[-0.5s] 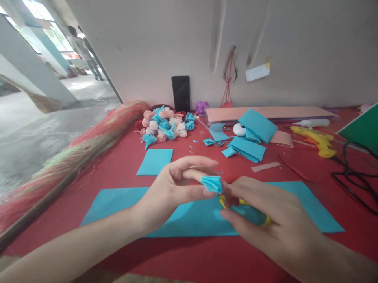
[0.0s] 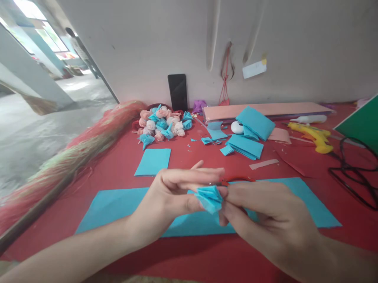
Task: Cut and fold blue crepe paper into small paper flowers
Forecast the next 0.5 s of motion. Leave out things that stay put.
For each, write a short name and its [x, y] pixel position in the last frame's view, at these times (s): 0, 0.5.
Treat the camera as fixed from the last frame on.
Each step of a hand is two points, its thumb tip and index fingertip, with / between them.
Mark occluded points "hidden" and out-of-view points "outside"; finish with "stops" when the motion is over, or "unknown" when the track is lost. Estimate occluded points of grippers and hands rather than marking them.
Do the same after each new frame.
small pleated blue crepe paper piece: [209, 198] [216, 205]
left hand: [216, 201]/[218, 178] [223, 212]/[227, 203]
right hand: [222, 196]/[227, 226] [233, 196]/[239, 227]

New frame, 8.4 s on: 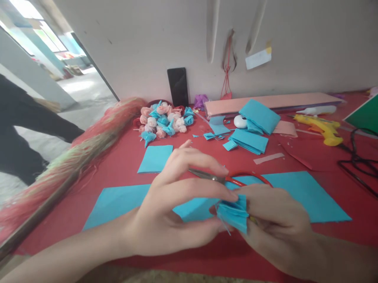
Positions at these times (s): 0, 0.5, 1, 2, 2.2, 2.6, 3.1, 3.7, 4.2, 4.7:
small pleated blue crepe paper piece: [234, 213] [236, 213] [233, 213] [230, 184] [230, 184] [223, 176] [215, 172] [225, 193] [232, 203] [230, 201]
thin blue paper sliver: [227, 229] [226, 234] [225, 229] [218, 184] [216, 176] [203, 151] hidden hidden hidden hidden
left hand: [231, 221]/[236, 205] [225, 212]/[222, 224] [224, 216]/[244, 203] [219, 193]/[219, 191] [219, 188]/[215, 187] [207, 158]/[208, 169] [200, 158]/[204, 158] [225, 201]/[227, 199] [233, 215]/[234, 215] [227, 212]/[245, 214]

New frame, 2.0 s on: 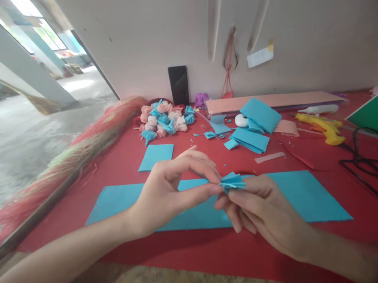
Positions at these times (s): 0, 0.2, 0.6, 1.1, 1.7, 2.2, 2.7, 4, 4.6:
small pleated blue crepe paper piece: [232, 182] [233, 182] [225, 174] [216, 170] [227, 191] [235, 201] [233, 199] [234, 214] [234, 218]
thin blue paper sliver: [220, 182] [219, 174] [205, 148] hidden hidden hidden hidden hidden hidden
left hand: [222, 191]/[221, 189] [221, 185]/[218, 185] [209, 155]/[210, 167] [201, 156]/[205, 157] [228, 199]/[230, 197] [236, 213]/[237, 212] [230, 210]/[249, 211] [221, 217]/[257, 222] [215, 216]/[236, 231]
right hand: [223, 192]/[216, 212] [222, 191]/[217, 214] [219, 181]/[214, 201] [213, 173]/[207, 192] [223, 196]/[246, 217] [233, 210]/[232, 223] [226, 206]/[240, 227] [225, 214]/[249, 241] [238, 223]/[263, 252]

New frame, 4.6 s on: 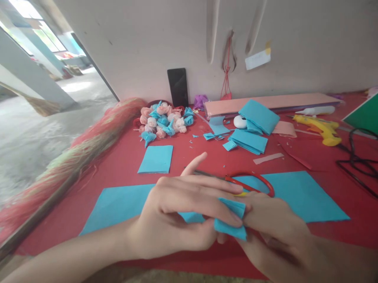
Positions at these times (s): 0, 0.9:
small pleated blue crepe paper piece: [231, 219] [219, 207]
left hand: [214, 217]/[233, 231] [211, 213]/[229, 218]
right hand: [235, 224]/[259, 251] [217, 235]/[203, 259]

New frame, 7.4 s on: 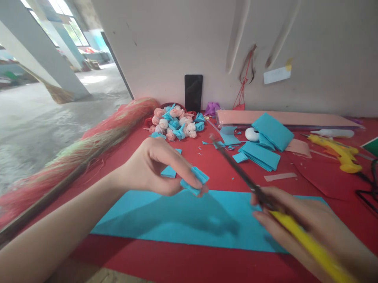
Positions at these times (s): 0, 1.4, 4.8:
scissors with red and yellow handles: [261, 197] [261, 204] [261, 204]
small pleated blue crepe paper piece: [196, 180] [263, 243] [260, 232]
right hand: [244, 211]/[241, 202] [277, 234]/[271, 269] [274, 221]/[282, 263]

